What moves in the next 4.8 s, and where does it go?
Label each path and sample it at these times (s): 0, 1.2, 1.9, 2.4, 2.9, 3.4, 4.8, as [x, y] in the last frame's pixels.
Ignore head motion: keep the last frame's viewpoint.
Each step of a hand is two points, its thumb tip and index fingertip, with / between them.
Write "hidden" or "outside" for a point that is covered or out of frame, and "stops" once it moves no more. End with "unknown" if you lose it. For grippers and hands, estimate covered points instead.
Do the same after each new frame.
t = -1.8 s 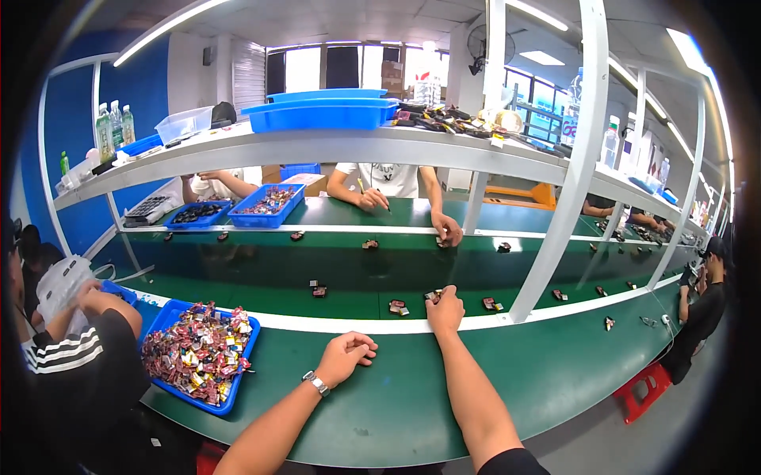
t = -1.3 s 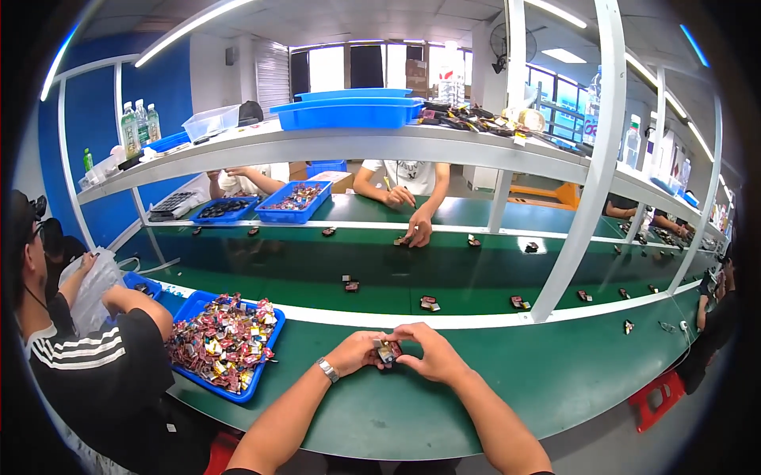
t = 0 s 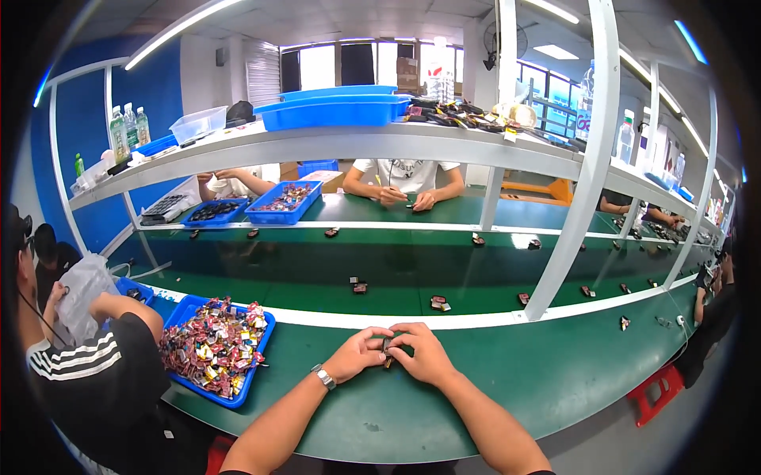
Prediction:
right hand: [393, 352]/[392, 348] [386, 353]/[383, 345] [384, 352]/[379, 343] [387, 346]/[385, 338] [384, 349]/[383, 339] [384, 349]/[385, 341] [393, 338]/[396, 331]

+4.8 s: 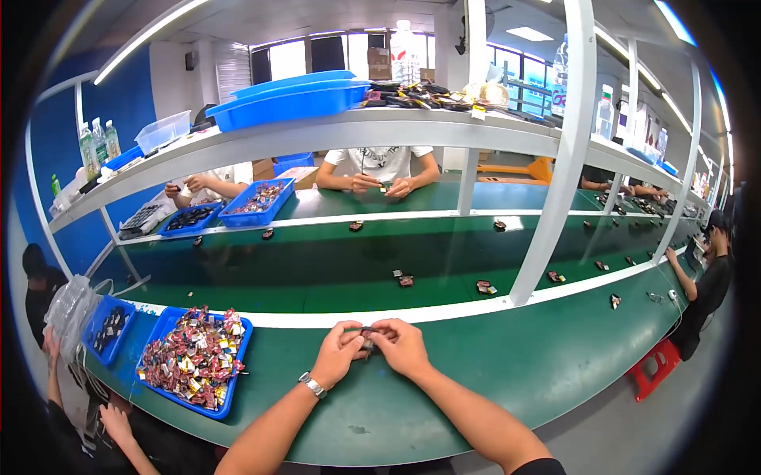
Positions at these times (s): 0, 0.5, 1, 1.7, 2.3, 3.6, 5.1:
small black and red electronic module: [369, 338] [364, 300] [459, 290] stops
small black and red electronic module: [405, 280] [405, 280] [405, 282] [350, 374] [358, 357] [367, 354] [372, 348]
left hand: [360, 339]/[362, 330] [363, 341]/[367, 342] [361, 339]/[367, 339] [360, 342]/[375, 338] [363, 341]/[372, 330] [365, 348]/[371, 337] [360, 342]/[366, 332]
right hand: [373, 334]/[375, 326] [372, 288]/[380, 285] [412, 283]/[428, 274] [378, 363]/[372, 331] [377, 350]/[375, 341] [376, 355]/[372, 349] [371, 350]/[366, 342]

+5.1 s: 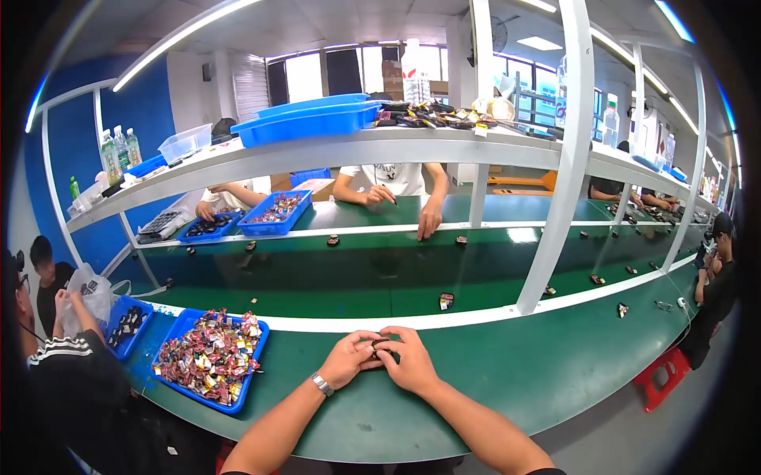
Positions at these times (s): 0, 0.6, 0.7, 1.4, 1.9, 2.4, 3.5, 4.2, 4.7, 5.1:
small black and red electronic module: [380, 349] [376, 348] [375, 349] [376, 350] [378, 348] [385, 344] [436, 299] stops
small black and red electronic module: [622, 310] [622, 310] [622, 310] [622, 310] [622, 310] [622, 310] hidden [566, 322] [360, 341] [357, 349]
left hand: [372, 346]/[377, 337] [371, 345]/[377, 337] [371, 345]/[377, 337] [373, 345]/[377, 339] [373, 349]/[377, 338] [372, 344]/[373, 329] [369, 359]/[374, 356] [378, 355]/[385, 354] [359, 339]/[364, 335] [363, 345]/[363, 335]
right hand: [381, 354]/[377, 346] [382, 351]/[380, 342] [382, 350]/[380, 342] [381, 350]/[380, 344] [382, 349]/[383, 348] [385, 347]/[388, 334] [606, 315]/[620, 304] [573, 327]/[569, 325] [388, 355]/[379, 349] [397, 353]/[389, 334]

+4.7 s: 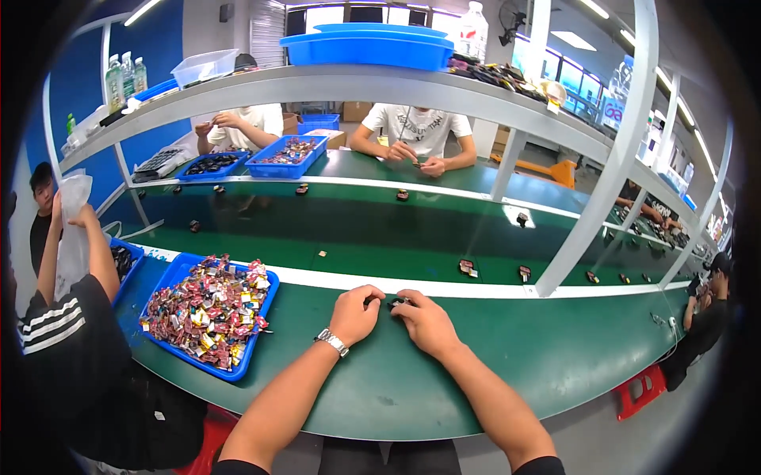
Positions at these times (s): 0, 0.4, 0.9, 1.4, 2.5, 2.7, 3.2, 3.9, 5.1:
small black and red electronic module: [394, 304] [385, 313] [400, 316] [413, 310] [415, 309] [416, 309] [417, 310] stops
left hand: [375, 300]/[381, 297] [379, 308]/[379, 297] [387, 322]/[386, 302] [393, 315]/[390, 307] [387, 315]/[398, 297] [387, 315]/[397, 299] [388, 317]/[398, 300] [390, 317]/[400, 304] [386, 311]/[395, 301]
right hand: [406, 320]/[397, 314] [415, 319]/[410, 298] [398, 324]/[397, 298] [402, 314]/[406, 300] [402, 318]/[400, 312] [401, 319]/[398, 311] [401, 321]/[400, 315] [399, 324]/[397, 320] [394, 317]/[391, 310]

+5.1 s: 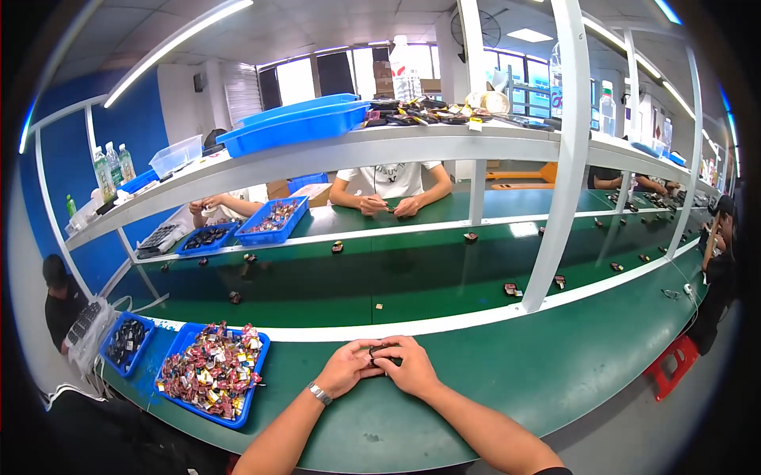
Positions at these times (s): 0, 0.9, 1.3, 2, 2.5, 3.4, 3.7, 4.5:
small black and red electronic module: [377, 354] [378, 353] [377, 354] [374, 352] [379, 352] [378, 351] [424, 325] [432, 308]
left hand: [371, 355]/[380, 345] [370, 355]/[376, 345] [370, 352]/[376, 341] [370, 351]/[378, 342] [371, 349]/[376, 342] [375, 352]/[379, 341] [351, 340]/[354, 337] [353, 334]/[353, 337]
right hand: [380, 360]/[377, 353] [378, 361]/[373, 354] [380, 356]/[376, 349] [380, 353]/[380, 347] [381, 354]/[381, 344] [392, 349]/[390, 329] [437, 316]/[438, 312] [439, 308]/[446, 317]

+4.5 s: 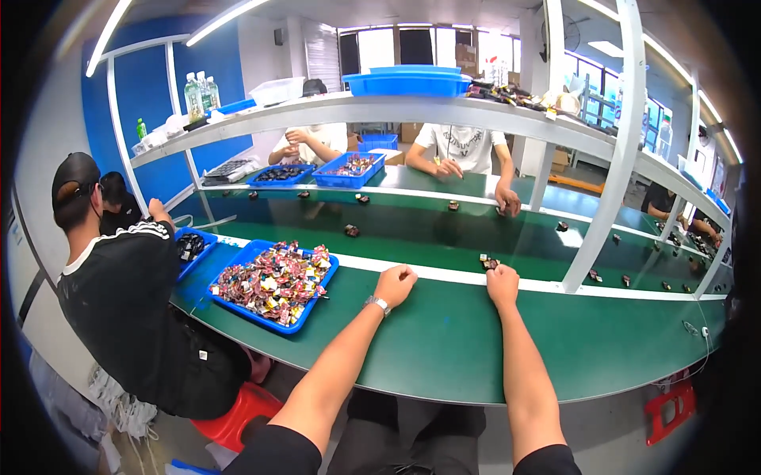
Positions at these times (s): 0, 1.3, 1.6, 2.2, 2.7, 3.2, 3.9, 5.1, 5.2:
small black and red electronic module: [490, 262] [543, 258] stops
small black and red electronic module: [352, 230] [352, 230] [352, 230] [376, 232] [388, 233] [385, 232] [439, 274] [443, 279] [445, 279]
left hand: [414, 275]/[413, 278] [454, 352]/[450, 346] [450, 352]/[449, 346] [400, 246]/[396, 245] [371, 240]/[379, 223] [376, 236]/[377, 235] [424, 295]/[427, 276] [430, 300]/[440, 284] [430, 299]/[440, 284]
right hand: [492, 270]/[496, 280] [434, 307]/[416, 316] [435, 322]/[419, 326] [454, 275]/[466, 291] [452, 278]/[463, 295] [454, 277]/[466, 293] [429, 286]/[427, 274] [439, 301]/[438, 297] [439, 303]/[438, 298]

